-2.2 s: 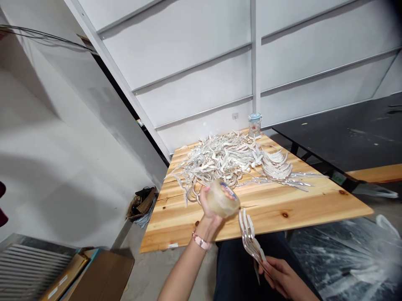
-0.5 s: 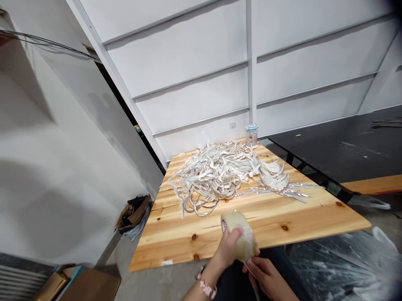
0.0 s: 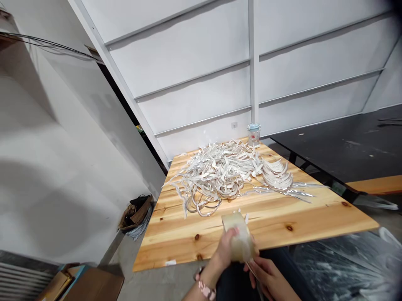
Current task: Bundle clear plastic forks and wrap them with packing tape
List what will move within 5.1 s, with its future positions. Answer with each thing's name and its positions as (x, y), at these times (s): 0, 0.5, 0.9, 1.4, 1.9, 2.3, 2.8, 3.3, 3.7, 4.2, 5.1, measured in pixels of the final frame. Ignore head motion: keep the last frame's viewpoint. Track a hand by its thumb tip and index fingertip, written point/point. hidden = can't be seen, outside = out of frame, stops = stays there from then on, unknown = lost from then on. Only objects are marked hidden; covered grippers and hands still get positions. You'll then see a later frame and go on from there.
roll of clear packing tape: (239, 237) (239, 235) (231, 233) (240, 241) (242, 242) (223, 221) (228, 224) (231, 217) (222, 201) (223, 203) (212, 229)
bunch of curved shiny plastic pieces: (253, 270) (255, 267) (249, 260) (259, 276) (259, 277) (249, 254) (246, 257) (245, 254) (245, 251) (246, 247) (282, 205)
left hand: (233, 221)/(247, 234) (233, 220)/(250, 233) (223, 218)/(243, 230) (234, 233)/(253, 247) (234, 233)/(254, 250) (217, 215)/(240, 226) (222, 210)/(241, 221) (217, 204)/(236, 215) (207, 193)/(227, 200) (215, 195)/(233, 199) (204, 219)/(218, 219)
right hand: (248, 256)/(244, 270) (250, 255)/(247, 270) (249, 257)/(244, 270) (250, 257)/(248, 276) (249, 259)/(247, 279) (251, 260)/(246, 272) (250, 262)/(243, 275) (252, 265)/(245, 280) (254, 267)/(248, 281) (257, 265)/(251, 280) (296, 206)/(289, 204)

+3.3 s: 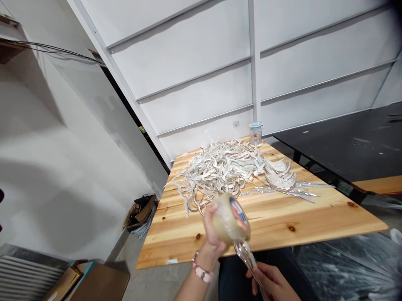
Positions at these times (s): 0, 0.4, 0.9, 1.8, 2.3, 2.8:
roll of clear packing tape: (231, 218) (220, 202) (222, 204) (212, 230) (211, 233) (209, 232)
bunch of curved shiny plastic pieces: (246, 255) (246, 253) (247, 248) (284, 206) (278, 193) hidden
left hand: (217, 205)/(236, 217) (206, 194)/(225, 201) (214, 197)/(232, 200) (204, 220)/(218, 220) (202, 228)/(219, 227) (201, 229)/(218, 230)
right hand: (253, 267)/(246, 281) (255, 269)/(249, 283) (258, 267)/(252, 282) (299, 207)/(292, 205) (278, 198)/(276, 194) (254, 166)/(255, 168)

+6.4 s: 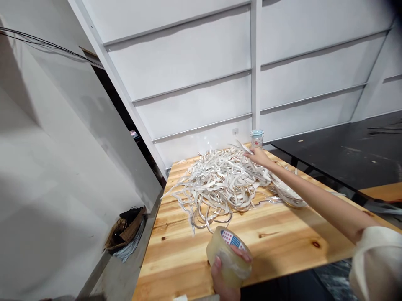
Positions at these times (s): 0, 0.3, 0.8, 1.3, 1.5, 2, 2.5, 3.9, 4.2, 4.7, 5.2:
bunch of wavy shiny plastic pieces: (243, 149) (260, 206) (267, 227) (266, 229) (265, 225) (267, 232) (272, 239) hidden (273, 239) (280, 249) (280, 261)
right hand: (244, 154)/(246, 155) (266, 206)/(260, 201) (275, 220)/(274, 226) (270, 223)/(272, 220) (271, 215)/(268, 215) (274, 229)/(274, 223) (277, 226)/(283, 228) unknown

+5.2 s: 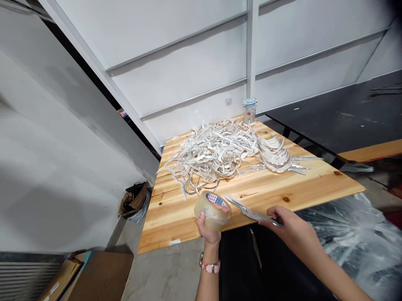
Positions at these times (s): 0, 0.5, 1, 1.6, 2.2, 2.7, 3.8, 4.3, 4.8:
roll of clear packing tape: (213, 211) (212, 210) (212, 210) (212, 210) (212, 210) (213, 210) (250, 211) (233, 184) (229, 178)
bunch of wavy shiny plastic pieces: (252, 214) (249, 227) (247, 221) (249, 219) (252, 218) (253, 219) hidden (246, 217) (249, 216)
left hand: (201, 212)/(219, 210) (201, 213)/(219, 210) (202, 213)/(220, 210) (202, 212)/(220, 210) (202, 212)/(219, 210) (202, 213)/(220, 211) (261, 216)/(259, 218) (240, 183)/(248, 189) (235, 174)/(246, 182)
right hand: (264, 221)/(273, 221) (252, 235)/(258, 244) (253, 227)/(253, 243) (253, 227)/(257, 242) (256, 223)/(252, 239) (258, 224)/(251, 244) unknown

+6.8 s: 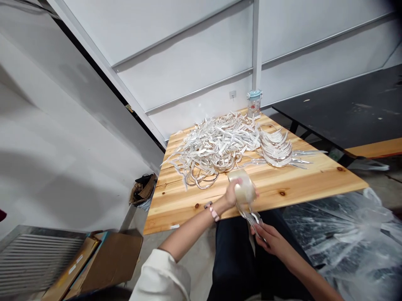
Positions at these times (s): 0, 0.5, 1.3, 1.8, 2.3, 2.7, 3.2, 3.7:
roll of clear packing tape: (242, 186) (239, 175) (242, 190) (230, 183) (237, 188) (238, 184) (245, 189) (237, 177)
bunch of wavy shiny plastic pieces: (252, 217) (250, 214) (254, 216) (250, 207) (252, 212) (250, 217) (252, 215) (249, 212)
left hand: (244, 179)/(252, 191) (234, 168)/(250, 175) (244, 186)/(250, 194) (222, 173)/(239, 179) (230, 177)/(245, 184) (240, 178)/(251, 185) (264, 201)/(264, 206) (244, 178)/(247, 179)
right hand: (253, 225)/(251, 237) (255, 231)/(252, 243) (254, 223)/(254, 234) (251, 217)/(250, 230) (251, 217)/(249, 229) (252, 221)/(248, 232) (252, 222)/(253, 232) (254, 223)/(248, 232)

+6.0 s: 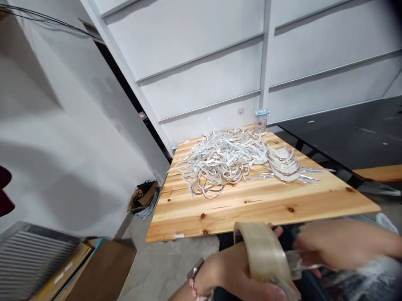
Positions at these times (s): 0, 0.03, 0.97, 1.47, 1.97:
roll of clear packing tape: (266, 255) (267, 257) (273, 194) (267, 197) (257, 221)
bunch of wavy shiny plastic pieces: (295, 262) (296, 262) hidden hidden (275, 218)

